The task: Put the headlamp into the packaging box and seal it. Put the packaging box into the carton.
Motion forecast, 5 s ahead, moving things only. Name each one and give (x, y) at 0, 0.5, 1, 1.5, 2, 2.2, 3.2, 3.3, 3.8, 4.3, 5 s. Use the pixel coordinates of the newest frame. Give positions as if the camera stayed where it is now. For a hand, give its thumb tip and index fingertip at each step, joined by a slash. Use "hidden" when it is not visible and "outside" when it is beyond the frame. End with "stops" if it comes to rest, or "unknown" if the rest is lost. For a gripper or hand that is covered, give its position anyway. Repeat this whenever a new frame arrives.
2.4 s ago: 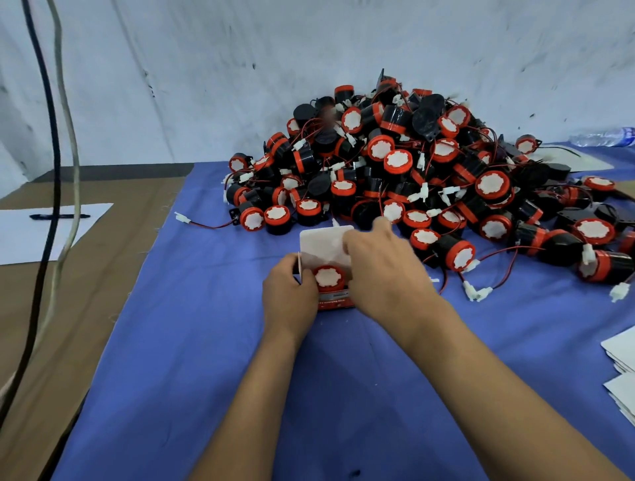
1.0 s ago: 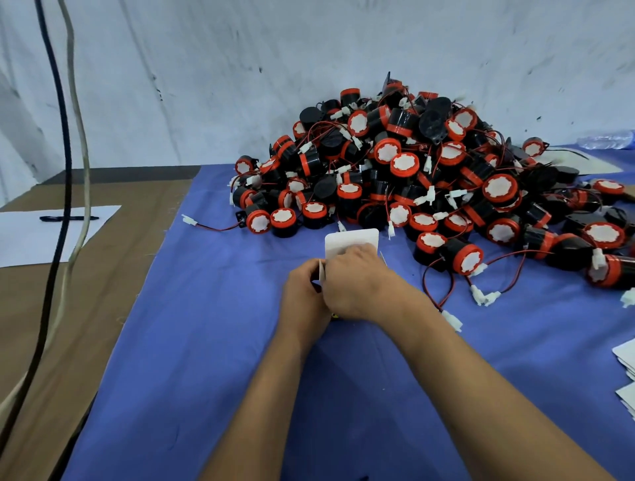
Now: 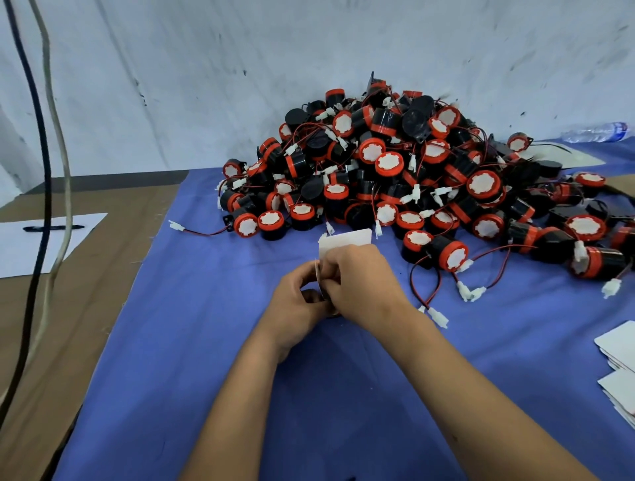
red and white packaging box: (339, 258) (338, 269) (343, 288) (337, 295) (340, 295) (339, 296) (342, 292) (340, 290) (336, 286) (341, 280) (456, 258)
left hand: (335, 302)/(342, 271) (344, 305)/(340, 269) (314, 271)/(329, 266) (319, 296)/(332, 282) (341, 312)/(336, 291) (339, 327)/(330, 278) (328, 296)/(331, 288) (340, 301)/(343, 280) (337, 295)/(337, 277) (335, 301)/(337, 289) (448, 264)/(455, 245)
right hand: (332, 274)/(330, 286) (333, 298)/(332, 309) (359, 273)/(359, 263) (340, 293)/(354, 290) (338, 303)/(334, 277) (341, 308)/(334, 277) (360, 291)/(354, 282) (355, 289)/(352, 281) (355, 289)/(346, 276) (369, 307)/(348, 285) (449, 275)/(452, 241)

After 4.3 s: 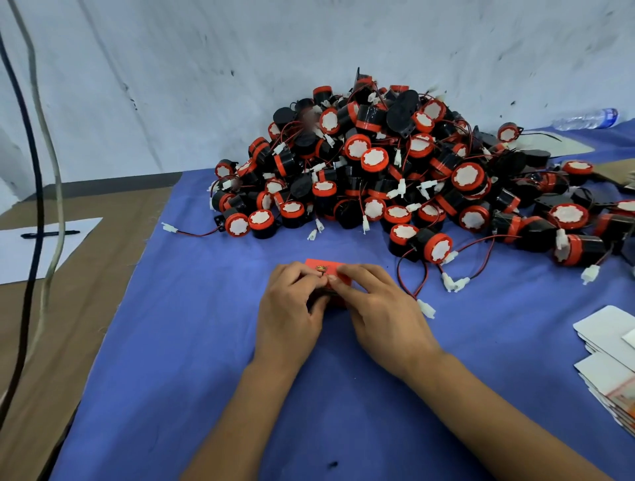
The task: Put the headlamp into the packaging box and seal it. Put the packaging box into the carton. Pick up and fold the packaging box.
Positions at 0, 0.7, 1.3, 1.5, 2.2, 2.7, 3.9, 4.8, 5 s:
red and white packaging box: (326, 276) (430, 250) outside hidden hidden hidden hidden hidden hidden
red and white packaging box: (615, 355) (615, 355) (615, 355) (615, 355) (617, 396) (434, 250) (324, 285) (305, 273) (295, 268)
left hand: (322, 296)/(323, 284) (421, 256)/(427, 238) outside outside (620, 340)/(592, 321) (414, 237)/(413, 243) (340, 321)/(289, 223) (271, 243)/(293, 240) (271, 244)/(286, 245)
right hand: (354, 300)/(334, 280) (424, 267)/(427, 234) outside outside outside (447, 301)/(466, 205) (328, 263)/(304, 282) (316, 294)/(324, 253) (300, 296)/(319, 259)

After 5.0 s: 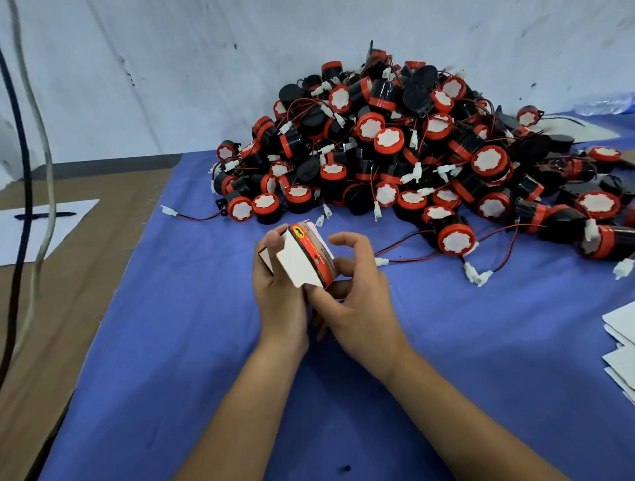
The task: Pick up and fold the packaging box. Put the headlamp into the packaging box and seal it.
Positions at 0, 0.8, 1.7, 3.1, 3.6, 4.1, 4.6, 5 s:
red and white packaging box: (304, 256) (340, 259) (327, 259) (336, 266) (334, 271) (326, 273) (330, 267) (332, 273)
red and black headlamp: (411, 201) (411, 201) (411, 201) hidden (371, 208) (331, 259) (330, 270) (330, 270)
left hand: (279, 229)/(294, 230) (313, 242)/(333, 225) (294, 236)/(318, 230) (315, 259)/(317, 262) (303, 259)/(310, 273) (301, 248)/(315, 273) (309, 260)/(316, 262) (318, 257)/(319, 255)
right hand: (309, 285)/(331, 246) (332, 265)/(330, 247) (318, 284)/(318, 259) (392, 218)/(396, 198) (365, 182)/(361, 183) (309, 277)/(337, 252) (346, 247)/(346, 230) (350, 235)/(351, 236)

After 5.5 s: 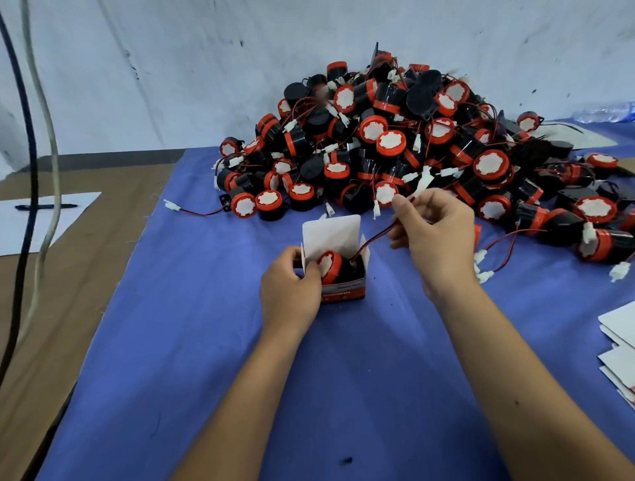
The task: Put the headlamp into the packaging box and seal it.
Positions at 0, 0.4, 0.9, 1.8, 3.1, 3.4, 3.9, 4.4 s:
red and white packaging box: (336, 270) (333, 267) (338, 260) (339, 265) (340, 241) (338, 247) (344, 241) (347, 246)
left hand: (319, 251)/(317, 261) (322, 249)/(322, 261) (332, 251)/(323, 267) (323, 271)/(323, 278) (336, 267)/(340, 265) (341, 262)/(344, 254) (334, 270)/(344, 269) (341, 268)/(347, 256)
right hand: (400, 197)/(403, 217) (345, 249)/(338, 239) (359, 257)/(365, 261) (354, 252)/(359, 259) (345, 260)/(341, 257) (349, 245)/(355, 249) (332, 246)/(340, 265) (346, 260)/(336, 269)

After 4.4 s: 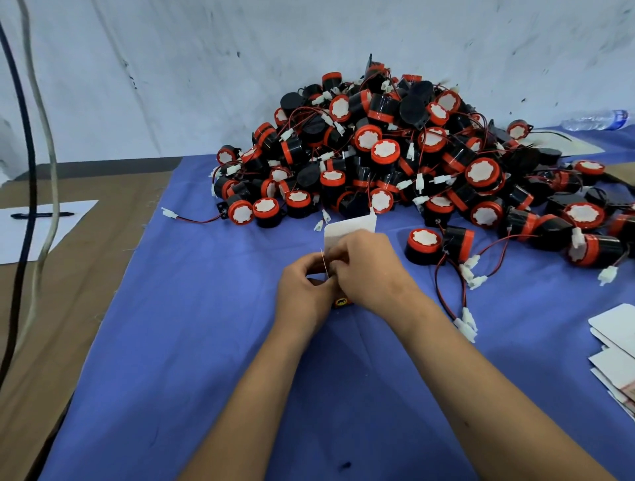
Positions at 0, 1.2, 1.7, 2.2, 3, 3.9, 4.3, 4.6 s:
red and white packaging box: (343, 253) (346, 277) (345, 275) (343, 262) (341, 275) (341, 286) stops
left hand: (338, 275)/(344, 263) (330, 285)/(338, 257) (315, 247)/(333, 257) (325, 255)/(339, 268) (326, 253)/(338, 269) (312, 283)/(337, 270) (341, 295)/(336, 281) (336, 309)/(337, 258)
right hand: (343, 267)/(333, 275) (356, 266)/(352, 257) (362, 270)/(358, 260) (322, 281)/(322, 281) (338, 268)/(331, 277) (353, 285)/(344, 271) (344, 297)/(348, 275) (349, 277)/(341, 258)

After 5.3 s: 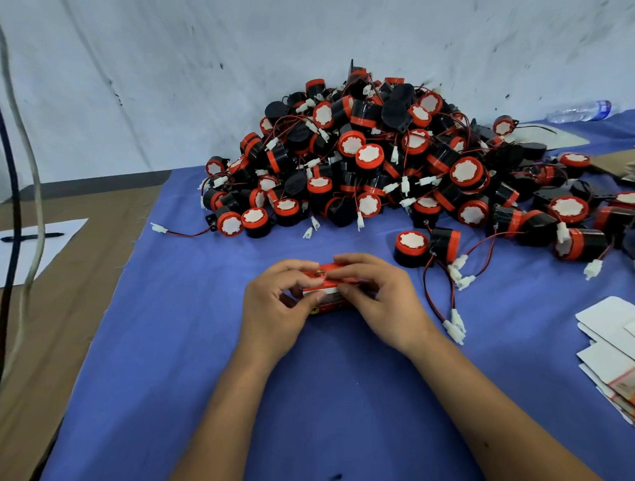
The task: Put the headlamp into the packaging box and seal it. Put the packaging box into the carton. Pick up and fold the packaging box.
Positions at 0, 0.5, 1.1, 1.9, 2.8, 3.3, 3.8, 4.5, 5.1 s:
red and white packaging box: (328, 287) (325, 283) (606, 237) outside hidden hidden hidden hidden hidden
red and white packaging box: (615, 352) (615, 352) (615, 352) (615, 352) (575, 306) (343, 240) (312, 275) (285, 257) (304, 272)
left hand: (323, 292)/(321, 284) (318, 301)/(320, 295) (594, 252)/(569, 236) outside (565, 272)/(568, 276) (295, 288)/(287, 251) (332, 316)/(285, 224) (294, 248)/(286, 243) (293, 247)/(291, 248)
right hand: (343, 285)/(330, 272) (346, 297)/(333, 287) (623, 252)/(595, 220) outside (601, 372)/outside (354, 245)/(347, 247) (324, 271)/(312, 258) (314, 281)/(304, 262) (304, 287)/(323, 265)

